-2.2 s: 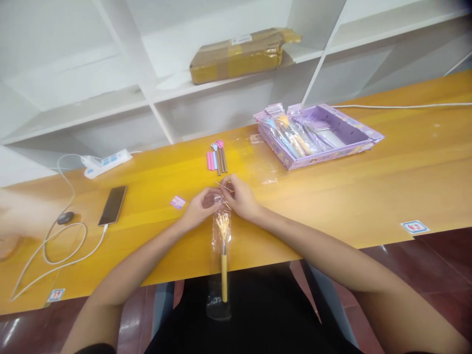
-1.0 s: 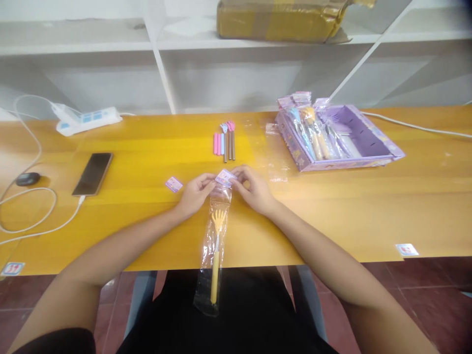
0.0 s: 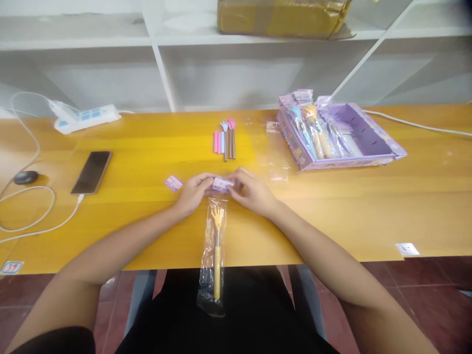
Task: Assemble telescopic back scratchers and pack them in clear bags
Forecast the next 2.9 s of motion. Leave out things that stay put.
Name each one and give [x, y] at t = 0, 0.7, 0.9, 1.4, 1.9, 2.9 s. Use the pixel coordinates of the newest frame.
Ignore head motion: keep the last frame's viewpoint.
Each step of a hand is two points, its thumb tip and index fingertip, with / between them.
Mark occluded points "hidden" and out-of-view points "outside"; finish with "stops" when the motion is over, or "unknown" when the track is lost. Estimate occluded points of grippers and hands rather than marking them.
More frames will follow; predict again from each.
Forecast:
purple label card: [222, 184] [220, 188] [218, 191] [218, 191] [221, 193] [223, 188]
left hand: [215, 179]/[219, 180] [215, 179]/[219, 179] [215, 179]/[219, 179] [214, 178]/[219, 178] [217, 180]/[221, 180] [224, 187]/[221, 188]
right hand: [228, 187]/[223, 181] [230, 189]/[220, 185] [229, 191]/[219, 189] [230, 192]/[218, 187] [230, 182]/[229, 184] [226, 190]/[237, 187]

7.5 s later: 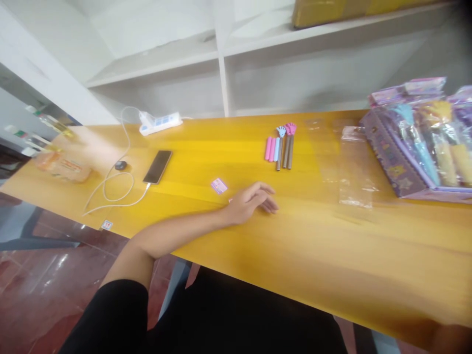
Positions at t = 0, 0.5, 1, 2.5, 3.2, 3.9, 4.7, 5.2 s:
pink handle grip: [268, 149] [268, 149] [268, 149] [244, 163] [249, 165] [249, 166] [249, 165] [243, 169]
telescopic rod with pink claw: [291, 148] [291, 148] [291, 148] [312, 120] [305, 138] [304, 138] [303, 144] [298, 150]
left hand: [270, 191]/[272, 194] [269, 192]/[272, 194] [258, 151]/[264, 143] [238, 167]/[242, 167] [243, 169]/[245, 169] [244, 170]/[246, 170] [242, 168]/[246, 168] [244, 171]/[243, 166]

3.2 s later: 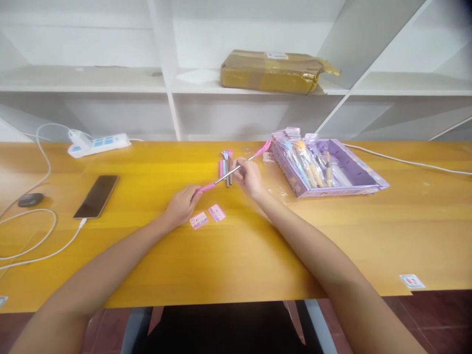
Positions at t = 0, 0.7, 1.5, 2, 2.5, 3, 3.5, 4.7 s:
pink handle grip: [204, 189] [204, 189] [205, 189] [200, 193] stops
telescopic rod with pink claw: [242, 165] [241, 166] [241, 169] [239, 174] [231, 179] [224, 185] stops
left hand: [200, 192]/[202, 192] [201, 193]/[203, 192] [199, 192]/[203, 191] [201, 194]/[200, 189] [202, 195]/[198, 191] [203, 195]/[195, 192] [203, 197]/[194, 196] [203, 194]/[198, 190]
right hand: [236, 158]/[235, 170] [237, 157]/[231, 170] [269, 135]/[259, 140] [258, 146]/[255, 155] [240, 160]/[239, 167] [234, 170]/[233, 177] [232, 178]/[231, 185] [225, 173]/[226, 180]

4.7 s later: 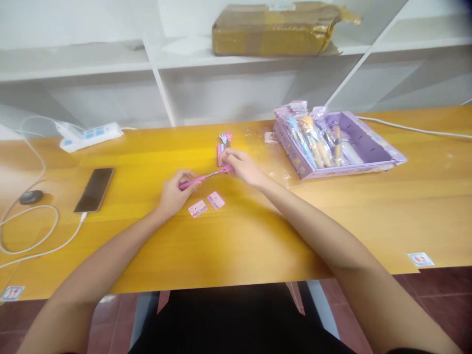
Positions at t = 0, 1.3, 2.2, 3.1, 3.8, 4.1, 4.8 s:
pink handle grip: [191, 182] [112, 111] [60, 119] [52, 123] [113, 128] [184, 150] [184, 150]
telescopic rod with pink claw: [218, 172] [214, 98] [237, 90] [232, 93] [212, 111] [210, 146] [213, 148]
left hand: [200, 182]/[194, 178] [127, 109]/[132, 117] [59, 122]/[57, 132] [38, 124]/[53, 136] [102, 130]/[110, 140] [161, 148]/[166, 158] [163, 153]/[170, 162]
right hand: [222, 158]/[223, 165] [310, 91]/[284, 97] [386, 76]/[376, 79] [402, 68]/[383, 81] [305, 99]/[286, 98] [250, 139]/[227, 141] [236, 146]/[228, 148]

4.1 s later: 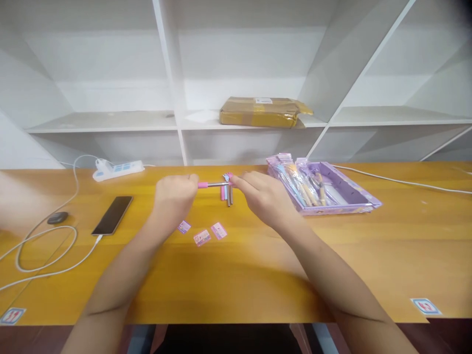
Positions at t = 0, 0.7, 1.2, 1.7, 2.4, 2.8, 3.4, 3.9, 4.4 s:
pink handle grip: [199, 185] [199, 185] [197, 184] [184, 172] [119, 158] [123, 157] [136, 162] [160, 167] [204, 187]
telescopic rod with pink claw: [220, 184] [221, 185] [221, 184] [225, 170] [251, 146] [245, 144] [249, 149] [243, 157] [216, 186]
left hand: [183, 183]/[185, 190] [184, 186]/[187, 193] [184, 185]/[184, 192] [173, 173]/[175, 179] [118, 155]/[115, 167] [123, 157]/[119, 168] [132, 162]/[131, 169] [159, 168]/[158, 171] [195, 189]/[197, 192]
right hand: [248, 182]/[232, 181] [238, 185]/[232, 186] [239, 184]/[233, 185] [262, 166]/[252, 170] [375, 134]/[365, 141] [353, 138]/[344, 135] [356, 140]/[346, 138] [328, 148]/[316, 148] [239, 186]/[228, 185]

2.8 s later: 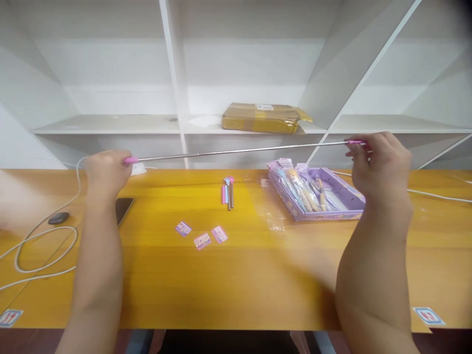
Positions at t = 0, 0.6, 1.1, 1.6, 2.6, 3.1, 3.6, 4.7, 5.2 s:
pink handle grip: [127, 160] [139, 165] [162, 170] [205, 191] [209, 195] [207, 191] [194, 182] [157, 169] [160, 170]
telescopic rod with pink claw: [247, 149] [250, 154] [244, 162] [217, 190] [222, 194] [221, 191] [223, 180] [241, 166] [245, 167]
left hand: [126, 160]/[123, 170] [135, 165]/[134, 172] [161, 172]/[160, 174] [196, 193]/[198, 196] [203, 196]/[204, 198] [201, 192]/[202, 195] [190, 183]/[190, 187] [156, 169]/[156, 172] [159, 170]/[159, 174]
right hand: [351, 146]/[342, 143] [354, 148]/[344, 146] [327, 155]/[316, 155] [240, 191]/[229, 189] [232, 195]/[235, 197] [233, 191]/[233, 192] [252, 179]/[247, 182] [315, 169]/[314, 167] [318, 163]/[321, 167]

